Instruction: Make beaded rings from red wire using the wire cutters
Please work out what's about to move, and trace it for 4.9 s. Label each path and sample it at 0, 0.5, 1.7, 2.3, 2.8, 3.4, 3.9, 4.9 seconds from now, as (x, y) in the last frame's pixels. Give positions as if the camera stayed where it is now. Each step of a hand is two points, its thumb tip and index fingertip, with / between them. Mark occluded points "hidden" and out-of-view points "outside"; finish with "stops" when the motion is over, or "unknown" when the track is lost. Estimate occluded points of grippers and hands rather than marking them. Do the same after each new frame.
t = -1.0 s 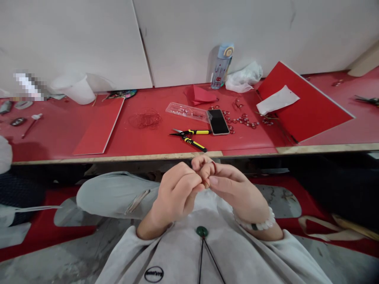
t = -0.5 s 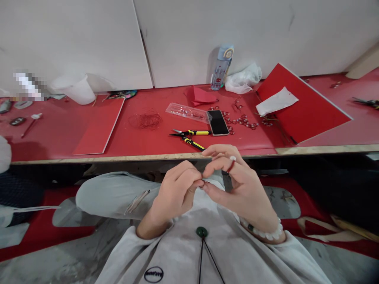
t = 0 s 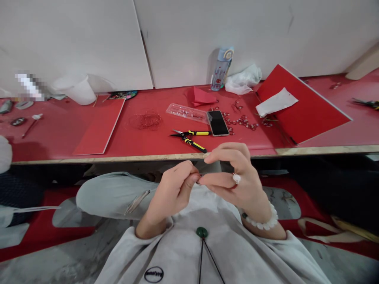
red wire ring with bead: (198, 179) (203, 177) (198, 171) (203, 170) (202, 171) (198, 173) (198, 174) (195, 161)
left hand: (197, 174)/(196, 187) (202, 176)/(199, 186) (197, 165)/(194, 179) (202, 176)/(206, 179) (198, 177)/(203, 181) (196, 178)/(199, 178) (191, 172)/(195, 176) (179, 165)/(192, 164)
right hand: (204, 172)/(202, 184) (198, 154)/(206, 167) (195, 162)/(198, 167) (207, 170)/(203, 180) (207, 169)/(205, 176) (205, 169)/(199, 176) (200, 169)/(204, 176) (201, 162)/(196, 168)

